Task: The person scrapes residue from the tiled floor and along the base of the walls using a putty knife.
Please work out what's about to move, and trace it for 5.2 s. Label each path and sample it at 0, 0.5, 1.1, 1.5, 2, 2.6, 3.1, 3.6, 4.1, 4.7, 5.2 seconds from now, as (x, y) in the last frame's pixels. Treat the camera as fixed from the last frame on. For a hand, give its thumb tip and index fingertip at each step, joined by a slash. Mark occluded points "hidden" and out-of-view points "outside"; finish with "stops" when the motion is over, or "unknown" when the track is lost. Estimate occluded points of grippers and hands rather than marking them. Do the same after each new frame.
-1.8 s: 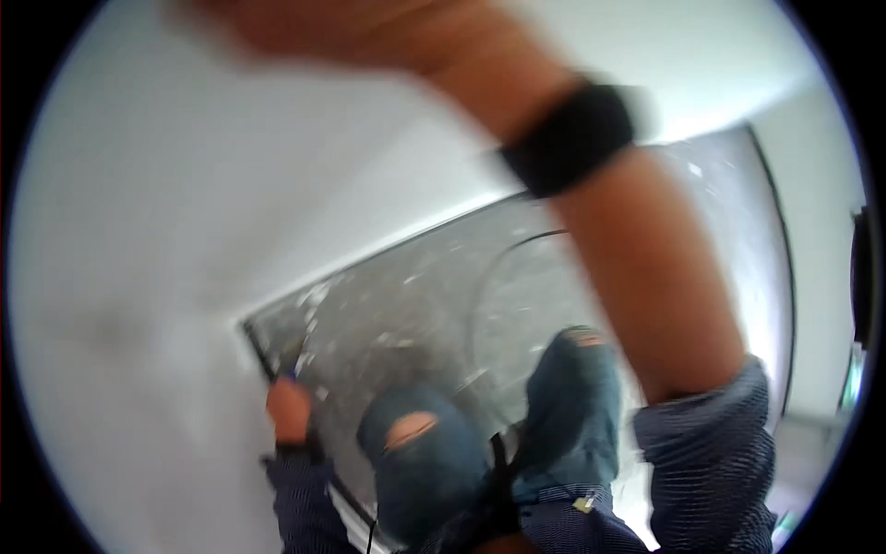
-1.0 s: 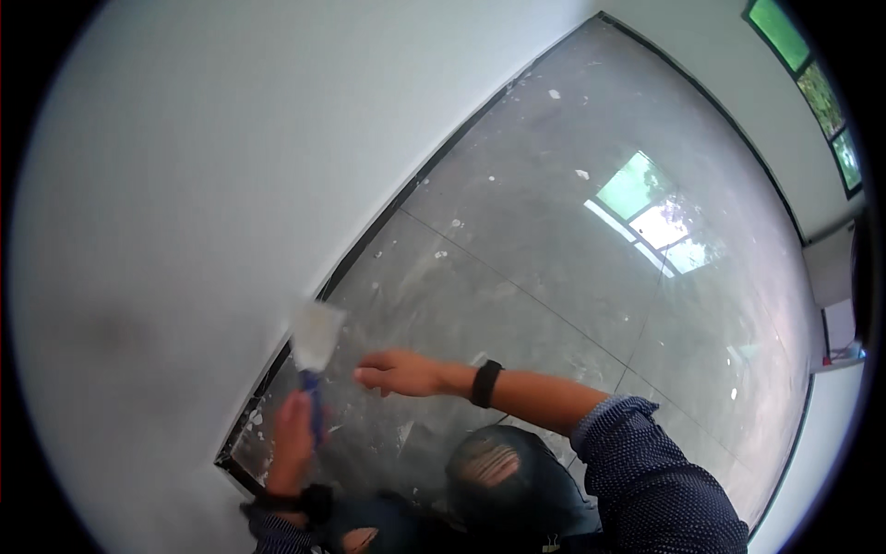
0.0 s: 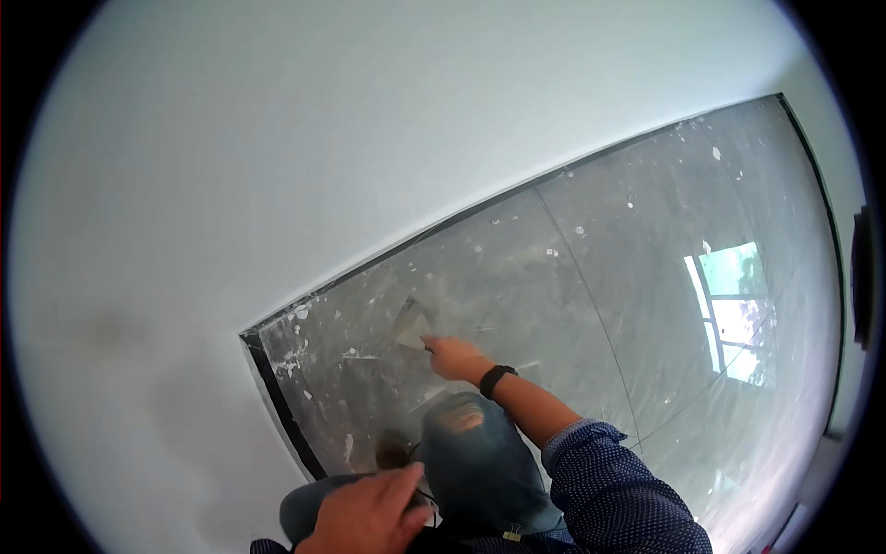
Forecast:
putty knife with blue handle: (419, 334) (407, 309) (364, 329) (365, 340) (367, 342) (390, 296) (423, 295) (428, 269) (506, 284) (522, 304) (537, 295)
left hand: (429, 507)/(419, 470) outside/(462, 507) outside/(434, 511) outside/(425, 518) outside/(432, 534) outside/(461, 540) outside/(486, 546) outside/(485, 541) (480, 532)/(526, 495) (500, 484)/(543, 465) (492, 482)/(537, 468)
right hand: (439, 354)/(428, 339) (426, 326)/(415, 305) (388, 339)/(376, 326) (390, 350)/(377, 339) (391, 354)/(380, 341) (398, 316)/(398, 297) (428, 321)/(428, 303) (428, 293)/(426, 274) (501, 310)/(500, 289) (526, 334)/(523, 315) (534, 315)/(537, 299)

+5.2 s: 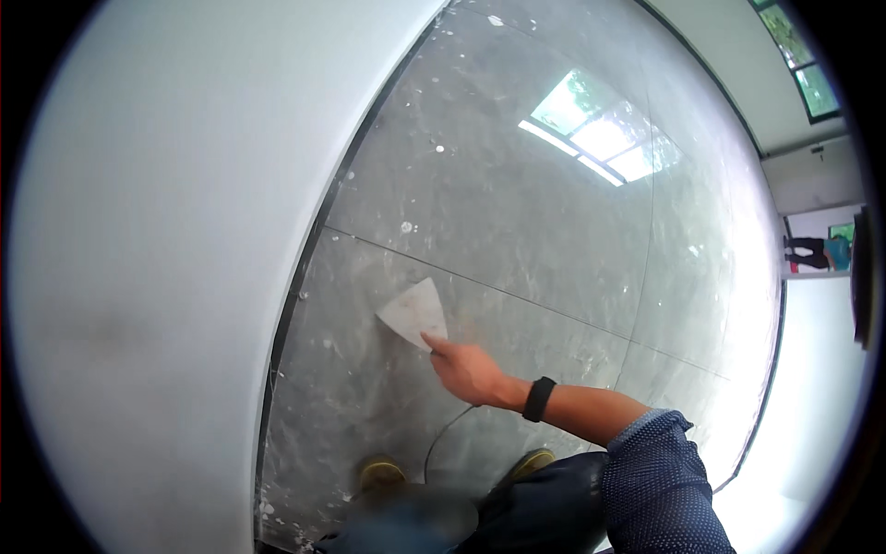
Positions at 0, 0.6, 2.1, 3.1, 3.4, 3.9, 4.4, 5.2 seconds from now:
putty knife with blue handle: (422, 327) (416, 234) (586, 321) (602, 339) (634, 317) (648, 324) (575, 443) (621, 299)
left hand: outside outside (540, 489)/(542, 454) (731, 450)/(745, 407) (721, 471)/(729, 425) (712, 492)/(722, 445) (709, 492)/(719, 442) (766, 451)/(767, 423)
right hand: (437, 351)/(427, 327) (424, 254)/(413, 243) (580, 341)/(592, 325) (605, 362)/(601, 354) (631, 337)/(627, 332) (648, 334)/(643, 333) (567, 462)/(574, 454) (625, 327)/(622, 313)

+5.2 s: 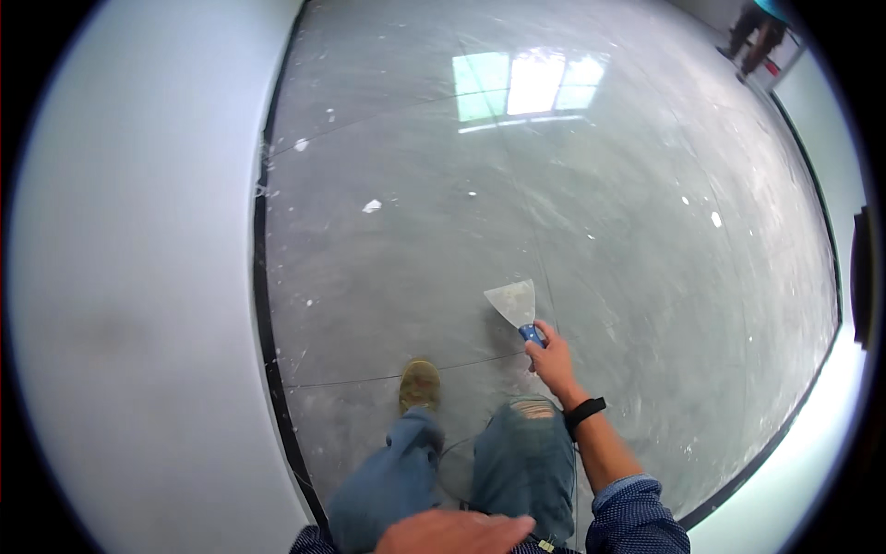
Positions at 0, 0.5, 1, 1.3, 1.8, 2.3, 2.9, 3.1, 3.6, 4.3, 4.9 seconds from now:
putty knife with blue handle: (521, 316) (461, 307) (328, 301) (336, 285) (311, 346) (337, 367) (318, 385) (314, 384) (310, 304) (303, 317) (304, 240)
left hand: (510, 552)/(511, 520) (219, 393)/(214, 385) (177, 397)/(173, 390) (184, 390)/(184, 392) (182, 405)/(177, 397) (254, 420)/(254, 408) (273, 428)/(276, 410) (278, 424)/(276, 406) (278, 419)/(277, 406) unknown
right hand: (533, 343)/(536, 324) (485, 316)/(480, 302) (349, 295)/(347, 294) (349, 279)/(347, 281) (329, 348)/(325, 343) (349, 368)/(364, 368) (336, 388)/(353, 392) (329, 386)/(345, 391) (328, 305)/(342, 304) (319, 311)/(331, 308) (318, 251)/(334, 245)

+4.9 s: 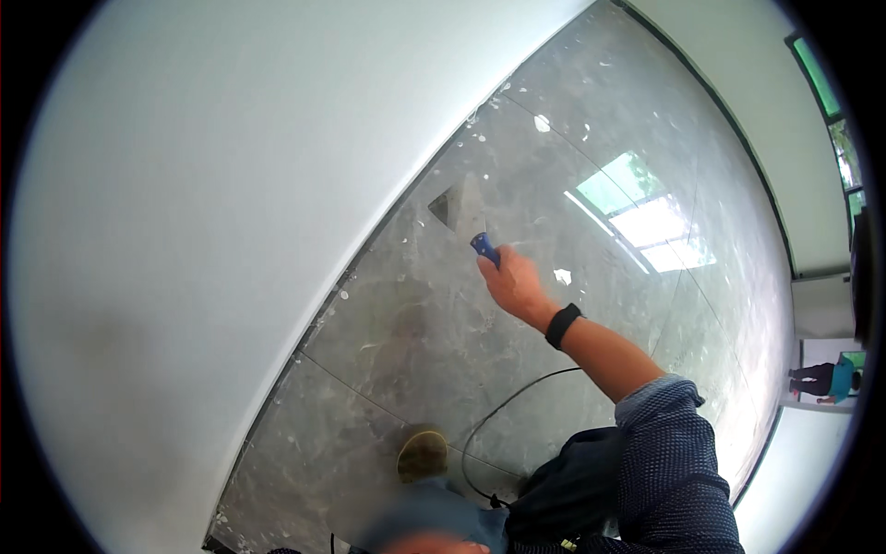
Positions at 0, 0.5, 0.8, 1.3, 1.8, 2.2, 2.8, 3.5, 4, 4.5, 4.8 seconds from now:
putty knife with blue handle: (471, 227) (396, 295) (388, 287) (407, 321) (409, 270) (426, 240) (513, 310) (554, 335) (585, 314) (578, 308) (579, 303)
left hand: outside outside outside outside outside outside outside/(540, 550) (721, 491)/(720, 467) (644, 481)/(656, 454) (635, 496)/(648, 464) (645, 503)/(658, 472)
right hand: (480, 262)/(494, 266) (426, 316)/(441, 317) (415, 305)/(428, 309) (431, 347)/(441, 350) (392, 299)/(387, 315) (410, 260)/(398, 275) (532, 338)/(536, 328) (564, 375)/(563, 344) (596, 348)/(588, 336) (597, 341)/(586, 329) (599, 338)/(590, 328)

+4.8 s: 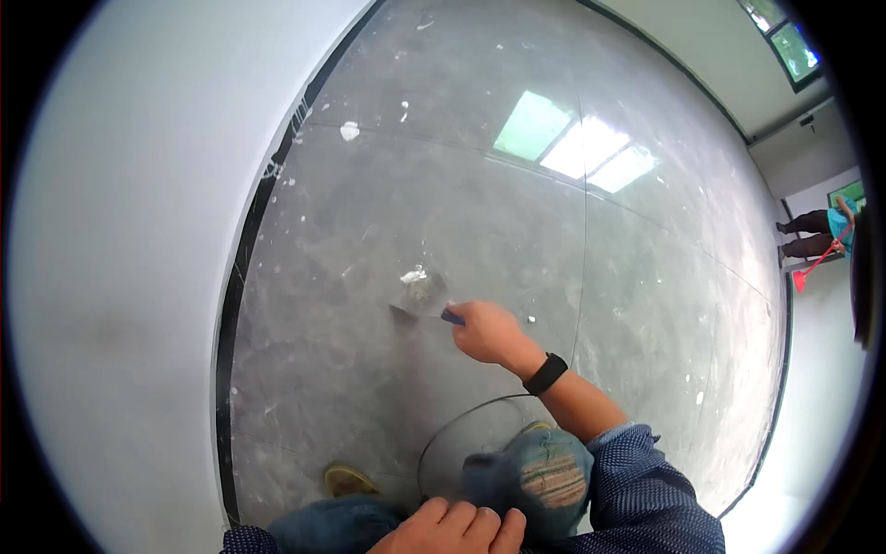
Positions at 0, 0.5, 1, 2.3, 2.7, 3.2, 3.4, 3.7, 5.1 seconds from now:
putty knife with blue handle: (432, 305) (415, 289) (401, 271) (515, 385) (523, 314) (539, 322) (585, 438) (610, 401) (673, 390)
left hand: (501, 548)/(508, 512) (507, 538)/(513, 503) (499, 540)/(494, 517) (498, 542)/(498, 516) (494, 531)/(490, 508) (496, 527)/(508, 500) (494, 532)/(509, 506) (515, 504)/(522, 479) (703, 381)/(700, 358)
right hand: (470, 333)/(460, 323) (447, 313)/(438, 302) (428, 296)/(423, 289) (531, 416)/(529, 393) (535, 347)/(536, 326) (548, 356)/(552, 339) (578, 456)/(581, 444) (607, 419)/(609, 412) (669, 400)/(665, 401)

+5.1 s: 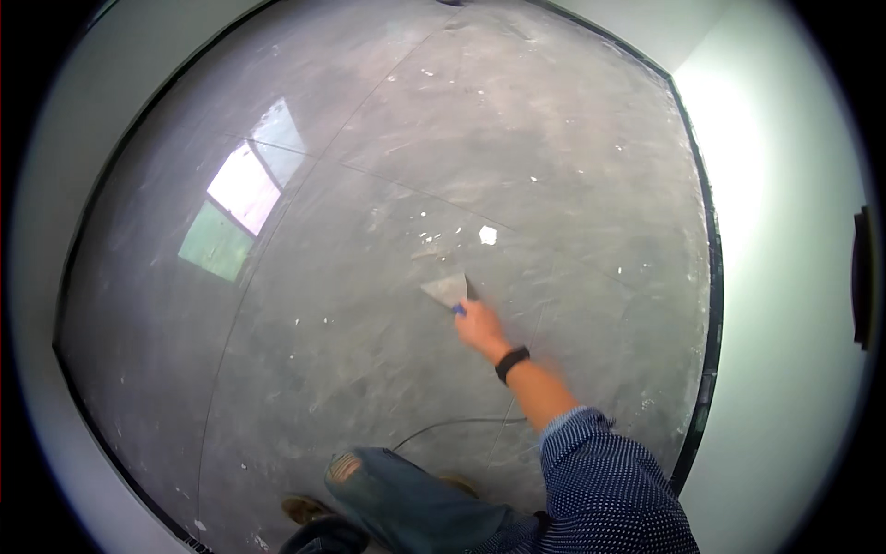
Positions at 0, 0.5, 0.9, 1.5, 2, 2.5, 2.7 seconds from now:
putty knife with blue handle: (453, 298) (498, 261) (496, 293) (495, 239) (484, 266) (461, 288) (448, 267)
left hand: outside outside/(331, 540) (321, 531)/(315, 522) (325, 549)/(321, 537) (334, 545)/(328, 535) stops
right hand: (460, 312)/(464, 310) (499, 283)/(500, 281) (502, 306)/(502, 297) (498, 251)/(502, 243) (487, 286)/(494, 273) (468, 307)/(472, 292) (454, 290)/(458, 275)

